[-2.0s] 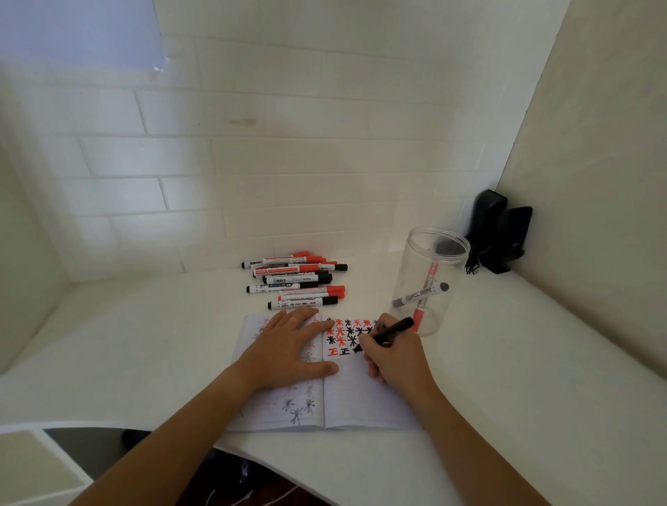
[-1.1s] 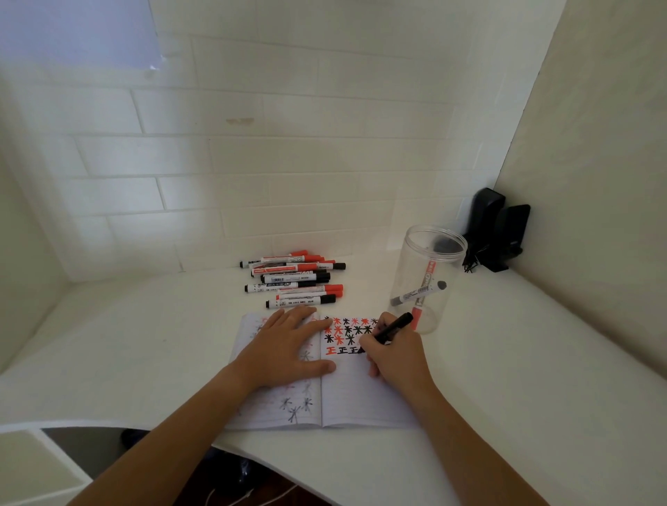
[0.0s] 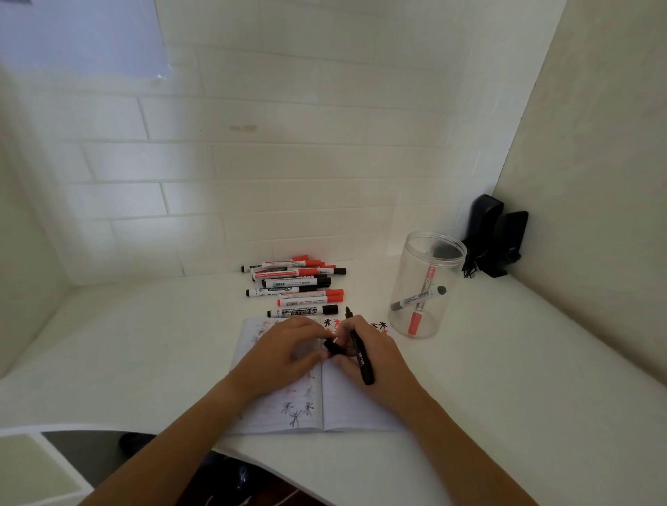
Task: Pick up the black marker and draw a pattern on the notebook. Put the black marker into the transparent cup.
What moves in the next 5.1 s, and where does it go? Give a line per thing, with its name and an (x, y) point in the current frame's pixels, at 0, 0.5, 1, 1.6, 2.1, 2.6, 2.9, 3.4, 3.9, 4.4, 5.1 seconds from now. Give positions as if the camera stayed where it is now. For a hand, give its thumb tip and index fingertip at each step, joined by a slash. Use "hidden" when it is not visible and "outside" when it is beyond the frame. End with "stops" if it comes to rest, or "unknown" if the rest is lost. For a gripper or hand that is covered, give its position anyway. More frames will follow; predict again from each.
all-black marker: (360, 349) (369, 342) (350, 342) (338, 340) (331, 343) (331, 344) (349, 320) (461, 210) (414, 300) (417, 292) (417, 292)
slim black marker cap: (333, 346) (308, 335) (310, 336) (308, 334) (303, 341) (306, 338) (322, 322) (434, 236) (405, 321) stops
white marker with black ends: (302, 311) (302, 311) (302, 311) (302, 311) (302, 311) (302, 311) (302, 311) (302, 311) (302, 311) (303, 302) (359, 283)
wide black marker cap: (330, 309) (330, 309) (330, 309) (330, 309) (330, 309) (330, 309) (330, 309) (330, 309) (330, 309) (330, 300) (373, 259)
left hand: (328, 351)/(334, 335) (313, 343)/(314, 333) (318, 343)/(321, 333) (316, 338)/(325, 331) (313, 348)/(320, 340) (315, 343)/(321, 335) (326, 340)/(316, 300) (331, 351)/(324, 309) stops
right hand: (339, 354)/(339, 338) (351, 337)/(353, 330) (341, 345)/(341, 338) (342, 348)/(337, 334) (335, 346)/(338, 340) (331, 344)/(334, 346) (359, 322)/(363, 309) (464, 200)/(469, 186) (421, 241)/(428, 260) (332, 301)/(326, 292) (369, 266)/(366, 261)

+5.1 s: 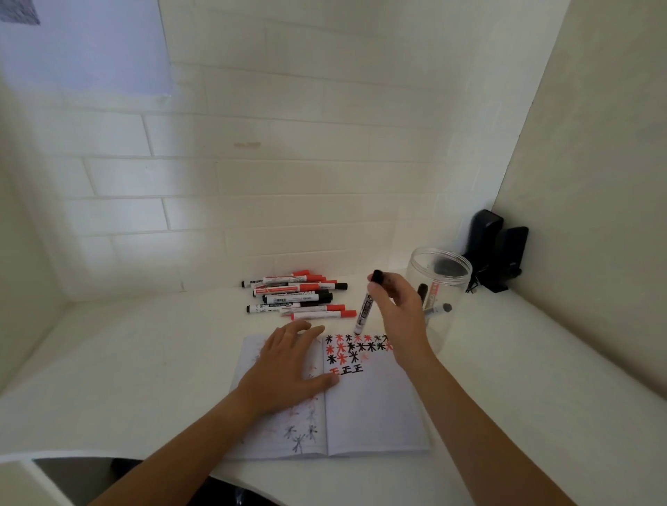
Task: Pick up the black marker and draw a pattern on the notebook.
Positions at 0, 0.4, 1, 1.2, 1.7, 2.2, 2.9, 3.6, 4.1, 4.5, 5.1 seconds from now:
white marker with black ends: (367, 305) (362, 351) (368, 355) (371, 355) (378, 354) (398, 338) (407, 350) stops
wide black marker cap: (377, 278) (345, 344) (347, 348) stops
right hand: (372, 283)/(369, 278) (351, 347)/(351, 341) (356, 349)/(353, 335) (355, 342)/(375, 325) (390, 348)/(368, 323) (376, 340)/(379, 358) (374, 356)/(391, 362) (375, 356)/(390, 362) (374, 357)/(389, 362) (377, 356)/(392, 362) (379, 356)/(393, 363)

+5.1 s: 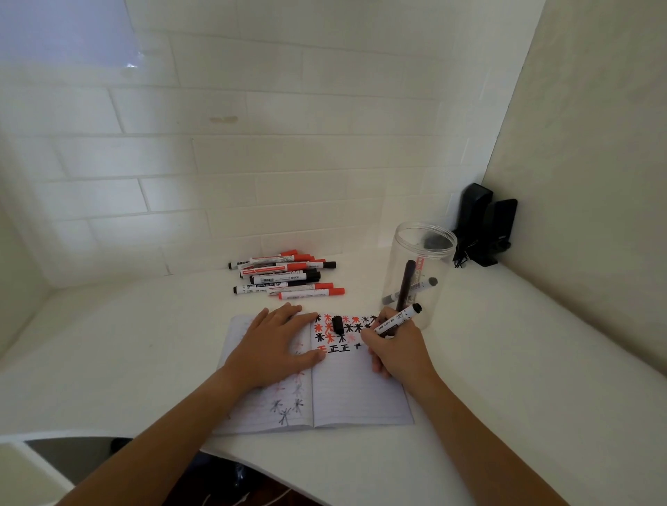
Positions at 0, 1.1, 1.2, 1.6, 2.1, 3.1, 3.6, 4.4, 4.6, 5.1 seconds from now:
white marker with black ends: (392, 322) (388, 325) (385, 325) (391, 324) (378, 329) (354, 338) (369, 337) (341, 338) (336, 341) (330, 340)
wide black marker cap: (338, 324) (338, 324) (338, 324) (338, 324) (338, 324) (316, 337) (309, 328) (305, 330) stops
left hand: (321, 350)/(314, 311) (321, 350)/(314, 311) (322, 349)/(314, 311) (321, 350)/(314, 311) (323, 347)/(322, 307) (310, 342)/(319, 331) (302, 330)/(316, 320) (305, 332)/(313, 325) stops
right hand: (366, 331)/(380, 337) (361, 332)/(375, 339) (357, 332)/(372, 340) (366, 336)/(383, 340) (352, 327)/(359, 325) (321, 338)/(330, 318) (354, 332)/(355, 331) (342, 338)/(335, 323) (331, 343)/(332, 332) (329, 341)/(329, 334)

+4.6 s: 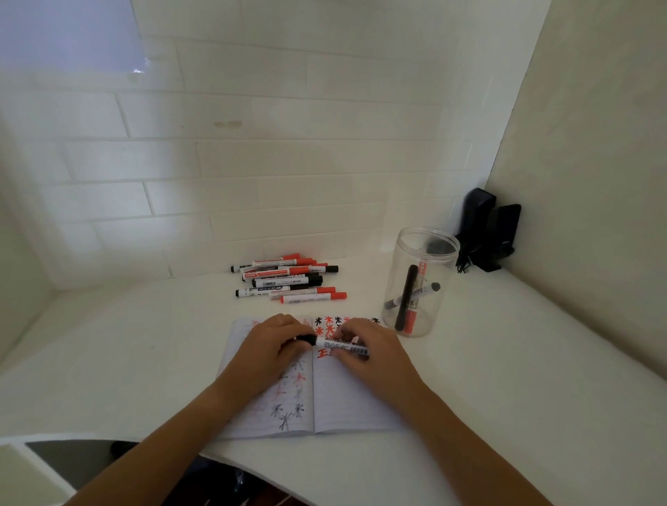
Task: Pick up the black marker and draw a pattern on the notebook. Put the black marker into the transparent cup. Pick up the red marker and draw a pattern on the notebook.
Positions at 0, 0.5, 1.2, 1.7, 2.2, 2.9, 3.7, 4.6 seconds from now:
white marker with black ends: (338, 345) (331, 344) (457, 196) (405, 290) stops
wide black marker cap: (306, 339) (303, 337) (419, 215) (387, 309) stops
white marker with red ends: (314, 297) (314, 297) (314, 297) (314, 297) (310, 297) (329, 281) (340, 341) hidden
red marker cap: (339, 295) (339, 295) (339, 295) (339, 295) hidden hidden (326, 338) (331, 339)
left hand: (306, 339)/(315, 330) (304, 336)/(313, 328) (318, 343)/(310, 306) (317, 342)/(311, 306) (319, 340)/(311, 304) (317, 341)/(310, 304) (318, 342)/(318, 309) (321, 345)/(325, 311)
right hand: (333, 347)/(334, 337) (330, 346)/(331, 338) (472, 185)/(486, 165) (397, 248)/(413, 258) (328, 292)/(325, 290) (341, 287)/(344, 285) (339, 345)/(333, 328) (333, 337)/(341, 340)

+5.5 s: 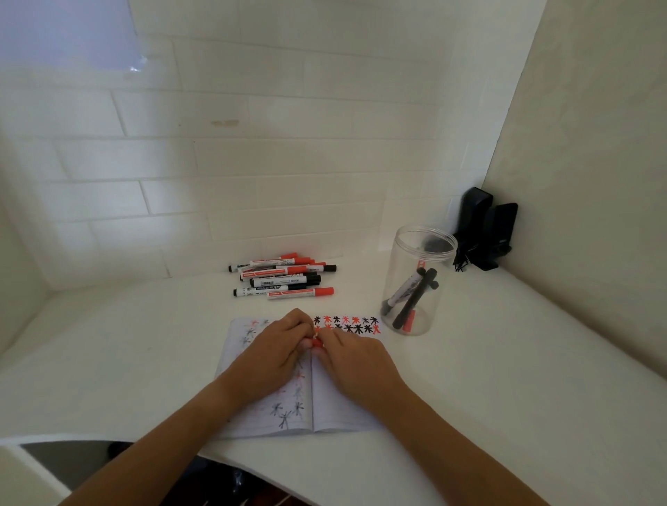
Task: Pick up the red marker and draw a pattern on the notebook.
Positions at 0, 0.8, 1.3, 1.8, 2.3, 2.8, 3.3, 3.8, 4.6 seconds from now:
white marker with red ends: hidden hidden (354, 316) (363, 332) (391, 327) (400, 324) stops
red marker cap: (315, 341) (311, 344) (294, 319) (306, 304) stops
left hand: (313, 335)/(313, 343) (314, 336)/(313, 342) (292, 326)/(289, 308) (302, 332)/(298, 305) (320, 353)/(317, 313) stops
right hand: (316, 343)/(323, 341) (317, 348)/(321, 340) (355, 330)/(345, 325) (376, 327)/(356, 307) (369, 320)/(363, 320) (375, 331)/(382, 336) stops

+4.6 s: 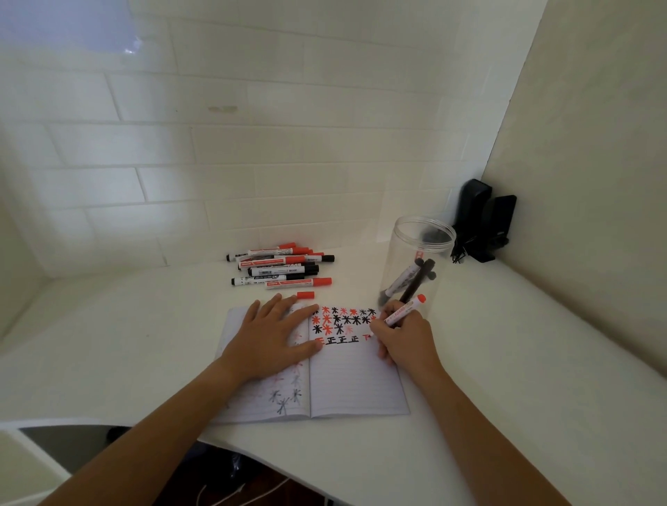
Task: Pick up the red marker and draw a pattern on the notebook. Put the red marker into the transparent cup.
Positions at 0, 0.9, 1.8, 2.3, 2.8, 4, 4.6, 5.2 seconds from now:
white marker with red ends: (399, 314) (395, 315) (402, 312) (398, 307) (382, 317) (353, 327) (344, 323) (440, 202)
red marker cap: (305, 295) (305, 295) (308, 295) (308, 284) (322, 311) (320, 318) (321, 321) (414, 214)
left hand: (317, 341)/(314, 302) (317, 342)/(314, 303) (299, 291)/(307, 288) (304, 286)/(310, 283) (319, 318)/(323, 311) (323, 313)/(327, 315) (322, 314)/(326, 317) (312, 325)/(317, 303)
right hand: (375, 321)/(382, 328) (373, 327)/(381, 332) (377, 316)/(383, 326) (373, 310)/(374, 312) (362, 308)/(360, 313) (345, 330)/(352, 328) (344, 323)/(349, 334) (457, 188)/(463, 173)

